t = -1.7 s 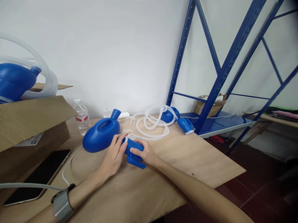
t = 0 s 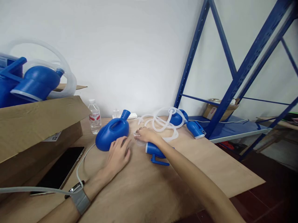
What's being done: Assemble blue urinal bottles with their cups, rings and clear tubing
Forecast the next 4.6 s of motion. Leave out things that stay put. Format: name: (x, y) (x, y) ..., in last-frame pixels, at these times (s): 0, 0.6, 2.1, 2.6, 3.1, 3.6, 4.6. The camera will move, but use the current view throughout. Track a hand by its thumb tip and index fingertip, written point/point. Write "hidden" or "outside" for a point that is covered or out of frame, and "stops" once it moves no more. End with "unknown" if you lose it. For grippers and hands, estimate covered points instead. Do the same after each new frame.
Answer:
large blue urinal bottle: (113, 133) (122, 133) (127, 145) (127, 143) (122, 139) (122, 139) (116, 139)
white plastic ring: (137, 134) (137, 125) (140, 119) (141, 118) (137, 117) stops
clear lid with strap: (141, 142) (141, 142) (141, 142) (141, 142) (143, 132) (147, 118) (124, 151)
left hand: (128, 147)/(132, 139) (121, 138)/(111, 126) (123, 150)/(117, 134) (121, 149)/(116, 132) (116, 143)/(109, 130) (116, 142)/(109, 129) (125, 155)/(126, 139)
right hand: (134, 138)/(136, 135) (136, 126)/(137, 129) (138, 120)/(134, 118) (139, 114)/(138, 112) (146, 135)/(141, 127) (150, 115)/(146, 112) (147, 157)/(143, 137)

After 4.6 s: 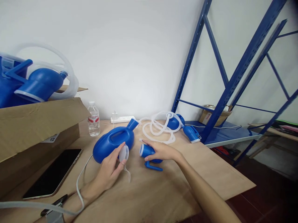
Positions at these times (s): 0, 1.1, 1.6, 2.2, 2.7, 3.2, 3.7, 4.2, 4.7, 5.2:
large blue urinal bottle: (113, 142) (113, 142) (113, 142) (113, 142) (113, 142) (113, 142) (113, 142) (113, 142) (113, 142) (120, 141)
blue cup with handle: (150, 153) (143, 169) (141, 174) (132, 163) (131, 165) (131, 163) (131, 164) (131, 163) (130, 161) (168, 150)
white plastic ring: (142, 150) (132, 160) hidden hidden hidden hidden hidden hidden (121, 160) (160, 150)
clear lid with strap: (124, 154) (132, 160) (131, 161) (123, 161) (122, 163) (121, 163) (121, 162) (121, 161) (120, 160) (159, 150)
left hand: (123, 158)/(125, 142) (127, 166)/(133, 148) (130, 168)/(128, 176) (123, 158)/(122, 165) (122, 158)/(122, 165) (124, 160)/(121, 167) (125, 159)/(120, 167) (126, 159)/(123, 165) (124, 158)/(124, 149) (120, 150)/(116, 138)
right hand: (145, 160)/(141, 141) (133, 156)/(129, 142) (130, 161)/(122, 149) (135, 162)/(126, 156) (129, 161)/(123, 160) (126, 165)/(126, 156) (130, 166)/(126, 157) (131, 166)/(131, 156) (129, 162)/(128, 155) (162, 137)/(162, 138)

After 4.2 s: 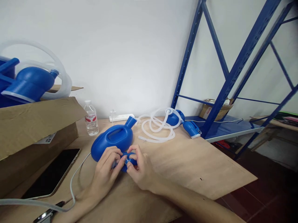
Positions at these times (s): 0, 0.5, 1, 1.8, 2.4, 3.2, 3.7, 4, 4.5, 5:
blue cup with handle: (127, 161) (127, 158) (166, 148) (165, 142) stops
white plastic ring: hidden (115, 159) (158, 146) hidden hidden hidden hidden hidden hidden hidden
clear lid with strap: (114, 160) (114, 159) (157, 146) hidden hidden hidden hidden hidden hidden hidden
left hand: (122, 157)/(119, 164) (121, 156)/(121, 147) (117, 148)/(112, 136) (109, 141)/(102, 129) (108, 141)/(103, 129) (109, 143)/(104, 130) (110, 142)/(104, 130) (110, 143)/(105, 130) (110, 142)/(105, 131) (115, 144)/(106, 133)
right hand: (128, 164)/(127, 154) (126, 160)/(125, 153) (160, 133)/(161, 135) (139, 140)/(142, 140) (137, 123)/(137, 119) (132, 120)/(130, 121) unknown

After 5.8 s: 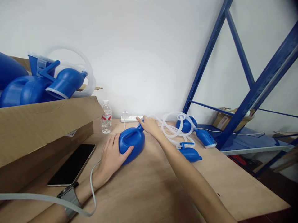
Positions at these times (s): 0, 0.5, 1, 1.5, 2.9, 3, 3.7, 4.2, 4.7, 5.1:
large blue urinal bottle: (132, 142) (132, 143) (135, 142) (134, 143) (139, 149) (139, 149) (136, 151) stops
left hand: (130, 144)/(122, 132) (130, 144)/(122, 132) (130, 144)/(122, 132) (130, 144)/(122, 132) (144, 122)/(139, 125) (144, 122)/(139, 125) (141, 122)/(139, 123) (140, 123)/(138, 125) stops
right hand: (136, 118)/(142, 121) (134, 122)/(143, 122) (135, 123)/(143, 121) (134, 122)/(142, 119) (136, 127)/(139, 117) stops

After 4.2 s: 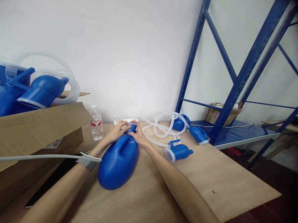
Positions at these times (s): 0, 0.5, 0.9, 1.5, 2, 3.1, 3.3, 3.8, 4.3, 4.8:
large blue urinal bottle: (119, 160) (119, 160) (118, 161) (117, 148) (119, 147) (119, 140) stops
blue cup with handle: (179, 152) (179, 152) (179, 152) (179, 152) (180, 153) (174, 151) (169, 150) (169, 141) (152, 163) (127, 151)
white plastic ring: (171, 155) (171, 155) (171, 155) (171, 155) (174, 153) (172, 142) (172, 138) (179, 135) (141, 151) (112, 151)
clear lid with strap: (169, 155) (169, 155) (169, 155) (169, 155) (172, 153) (172, 139) (172, 136) (180, 135) (140, 149) (110, 151)
clear cap with nozzle: (133, 123) (133, 123) (133, 124) (134, 122) (130, 117) stops
clear corrugated tubing: (159, 133) (159, 133) (159, 133) (159, 133) (159, 133) (152, 148) (151, 150) (150, 148) (164, 137) (153, 141)
left hand: (131, 126)/(129, 128) (131, 128)/(129, 129) (131, 128)/(128, 129) (125, 134)/(125, 125) (116, 138)/(117, 132) (137, 158)/(138, 156) (138, 163)/(138, 157) (151, 158)/(151, 146) (146, 161)/(145, 139) (125, 149)/(116, 142)
right hand: (128, 133)/(130, 122) (128, 133)/(131, 122) (127, 133)/(130, 122) (128, 129)/(133, 118) (179, 167)/(169, 144) (166, 148)/(161, 137) (167, 139)/(161, 135) (177, 135)/(164, 129) (144, 159)/(139, 132) (150, 154)/(150, 157)

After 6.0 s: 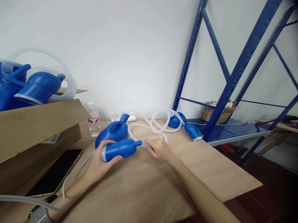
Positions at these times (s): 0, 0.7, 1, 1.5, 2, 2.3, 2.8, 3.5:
blue cup with handle: (121, 149) (123, 154) (123, 156) (125, 158) (121, 150) (120, 150) (118, 147) (120, 151)
white plastic ring: (105, 153) (106, 153) (107, 156) (110, 164) (107, 150) (106, 151) (103, 150) (105, 152)
clear lid with strap: (103, 153) (105, 153) (106, 156) (109, 164) (105, 150) (104, 151) (101, 150) (104, 152)
left hand: (120, 153)/(114, 143) (122, 152)/(115, 148) (123, 156)/(115, 150) (125, 167)/(120, 154) (122, 147)/(115, 145) (121, 147)/(113, 145) (118, 144)/(111, 144) (120, 147)/(114, 146)
right hand: (144, 146)/(143, 143) (141, 149)/(144, 148) (140, 154)/(144, 151) (140, 155)/(143, 153) (143, 146)/(141, 142) (145, 143)/(143, 140) (143, 140)/(141, 143) (141, 143)/(144, 153)

